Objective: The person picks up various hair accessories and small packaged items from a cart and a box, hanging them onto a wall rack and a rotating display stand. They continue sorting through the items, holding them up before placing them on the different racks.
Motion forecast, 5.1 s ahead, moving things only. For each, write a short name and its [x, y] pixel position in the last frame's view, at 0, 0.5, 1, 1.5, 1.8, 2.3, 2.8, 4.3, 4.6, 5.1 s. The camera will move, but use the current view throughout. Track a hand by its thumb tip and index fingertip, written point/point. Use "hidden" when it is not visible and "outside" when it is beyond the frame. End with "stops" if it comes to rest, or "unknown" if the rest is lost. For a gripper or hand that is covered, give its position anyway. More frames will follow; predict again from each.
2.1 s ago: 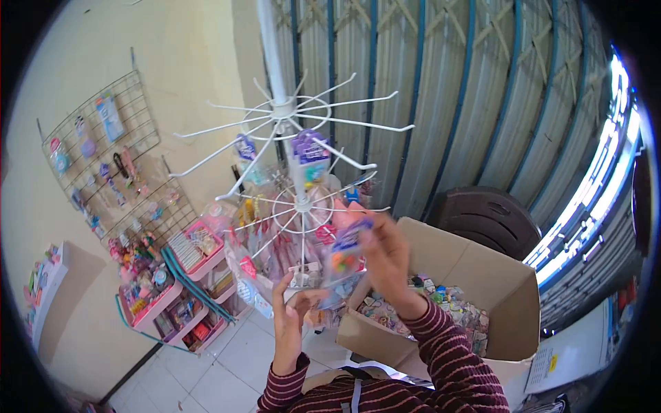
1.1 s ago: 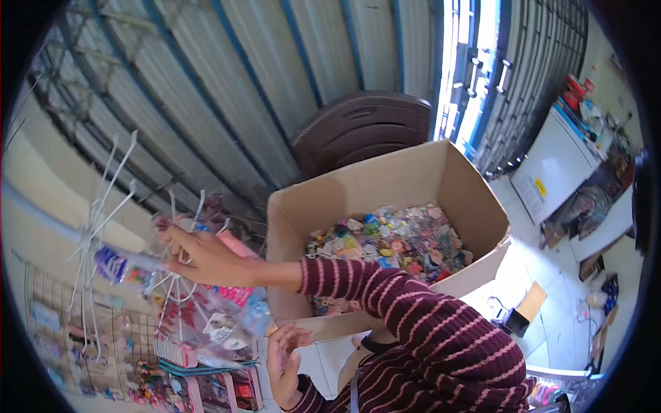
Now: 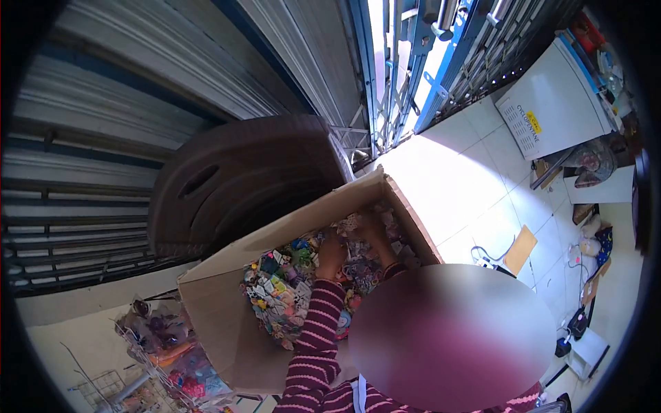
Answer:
polka-dot packet with green clip: hidden hidden [290, 260] [181, 382] outside outside outside outside outside outside
left hand: [345, 244]/[337, 227] [342, 235]/[336, 220] [303, 267]/[297, 261] [201, 409]/[202, 394] outside outside outside outside outside outside
right hand: [357, 228]/[357, 209] [359, 217]/[355, 204] [291, 247]/[293, 243] [183, 368]/[178, 358] [154, 412]/[147, 403] outside outside outside outside outside

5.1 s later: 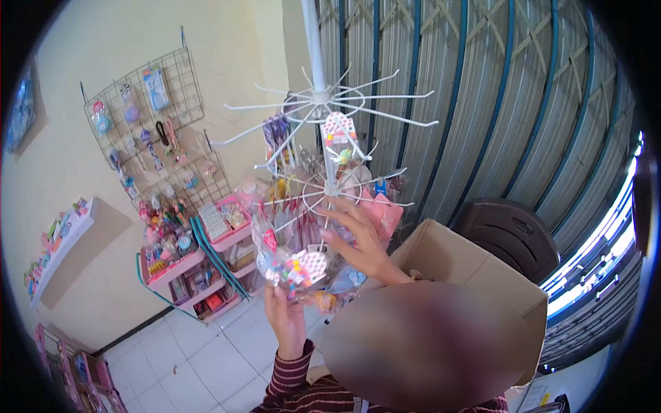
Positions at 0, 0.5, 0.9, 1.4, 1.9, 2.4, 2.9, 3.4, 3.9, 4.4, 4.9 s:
polka-dot packet of small colorful clips: [296, 272] [351, 237] [426, 179] [424, 155] [382, 225] [379, 196] [422, 170] [398, 166] [360, 127] stops
left hand: [273, 289]/[275, 270] [288, 284]/[297, 284] [371, 187]/[357, 157] [367, 166]/[367, 148] [220, 197]/[213, 156] [310, 195]/[280, 154] [345, 164]/[349, 161] [341, 164]/[347, 164] [411, 277]/[406, 258] [484, 276]/[476, 277] [449, 319]/[449, 304]
right hand: [328, 235]/[323, 211] [357, 245]/[352, 233] [441, 168]/[427, 161] [438, 140]/[427, 136] [398, 219]/[398, 206] [388, 181]/[394, 193] [432, 153]/[422, 153] [404, 147]/[395, 151] [440, 244]/[438, 244] [499, 292]/[497, 290] [461, 310]/[464, 303]

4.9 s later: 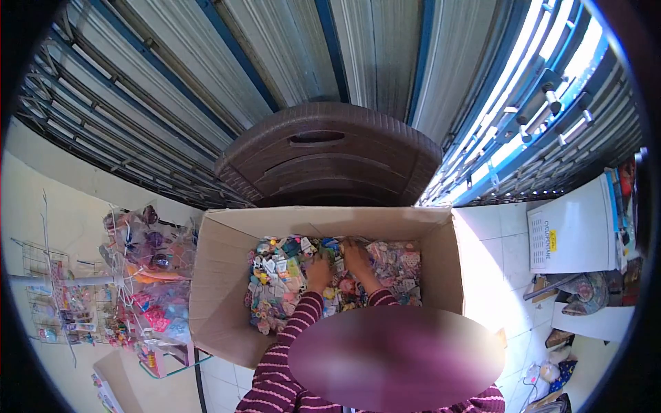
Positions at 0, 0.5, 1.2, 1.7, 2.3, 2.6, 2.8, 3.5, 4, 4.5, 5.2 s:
blue card with peach hair accessory: hidden hidden [217, 317] [163, 401] outside [119, 406] [87, 382] [105, 397] [88, 384] [83, 367] [70, 320]
green strap keychain: hidden hidden [208, 332] [148, 397] outside [143, 412] [144, 409] [149, 396] [150, 399] [154, 399] [155, 404]
white rotating display stand: [52, 282] [52, 282] [52, 282] [52, 282] [52, 282] [52, 282] [50, 283] [48, 295] [48, 303] [48, 301] [53, 277]
left hand: [334, 269]/[325, 252] [318, 269]/[311, 256] [198, 328]/[205, 315] [153, 400]/[160, 398] outside [139, 409]/[142, 405] [140, 404]/[144, 403] [142, 392]/[148, 390] [140, 397]/[148, 393] [144, 396]/[152, 392] [142, 401]/[156, 398]
right hand: [344, 251]/[344, 239] [346, 247]/[347, 241] [239, 324]/[238, 313] outside/[178, 402] outside [121, 407]/[114, 399] [90, 384]/[84, 376] [109, 400]/[105, 390] [90, 383]/[80, 368] [82, 368]/[77, 359] [71, 322]/[73, 313]

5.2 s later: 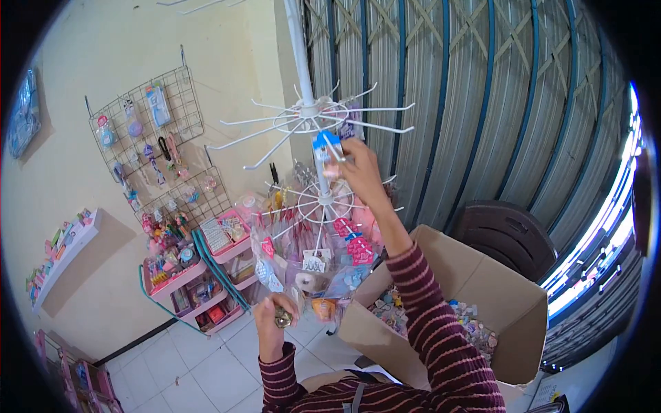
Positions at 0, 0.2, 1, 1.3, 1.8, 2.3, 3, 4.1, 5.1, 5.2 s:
green strap keychain: [282, 317] [271, 320] [188, 303] [179, 307] [179, 230] [174, 197] [174, 158] hidden hidden hidden
left hand: [263, 300]/[290, 311] [241, 306]/[276, 330] [154, 343]/[188, 354] [159, 332]/[180, 342] [178, 255]/[184, 255] [184, 222]/[177, 213] [182, 181]/[181, 175] [204, 208]/[208, 205] [382, 292]/[387, 280] [401, 284]/[405, 273]
right hand: [333, 154]/[337, 155] [341, 164]/[348, 169] [210, 283]/[198, 267] [189, 280]/[186, 273] [180, 202]/[186, 202] [173, 171]/[172, 173] [171, 133]/[170, 135] [187, 224]/[190, 221] [377, 365]/[382, 362] [413, 347]/[417, 344]

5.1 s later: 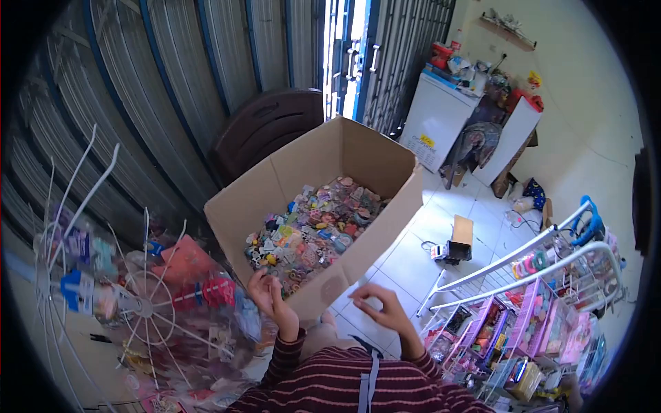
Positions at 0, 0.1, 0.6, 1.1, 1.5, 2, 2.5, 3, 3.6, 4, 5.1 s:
orange comb set pack: hidden hidden hidden [281, 235] [279, 186] [294, 250] outside outside hidden hidden hidden
left hand: [273, 284]/[260, 274] [269, 260]/[258, 251] [259, 246]/[254, 244] [258, 259]/[254, 262] [284, 215]/[258, 217] [314, 279]/[287, 269] outside outside unknown
right hand: [358, 303]/[356, 298] [348, 265]/[344, 260] [281, 210]/[278, 208] [283, 231]/[282, 222] [276, 158]/[268, 156] [271, 242]/[250, 247] outside unknown

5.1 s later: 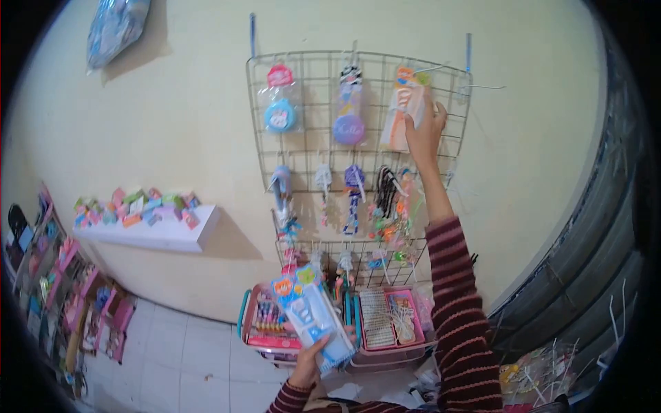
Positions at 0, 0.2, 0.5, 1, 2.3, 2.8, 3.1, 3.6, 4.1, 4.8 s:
blue comb set pack: [313, 317] [305, 312] [372, 269] [443, 112] [449, 119] [432, 123] [413, 98] [522, 214] hidden hidden
left hand: [327, 336]/[335, 323] [329, 336]/[335, 321] [349, 342]/[354, 328] [331, 337]/[336, 330] [408, 220]/[409, 194] [442, 102]/[444, 65] [422, 131]/[424, 103] [496, 316]/[515, 300] unknown
right hand: [407, 123]/[422, 100] [329, 276]/[336, 242] [374, 267]/[371, 246] [451, 85]/[445, 86] [444, 87]/[451, 95] [441, 234]/[471, 210] outside outside unknown

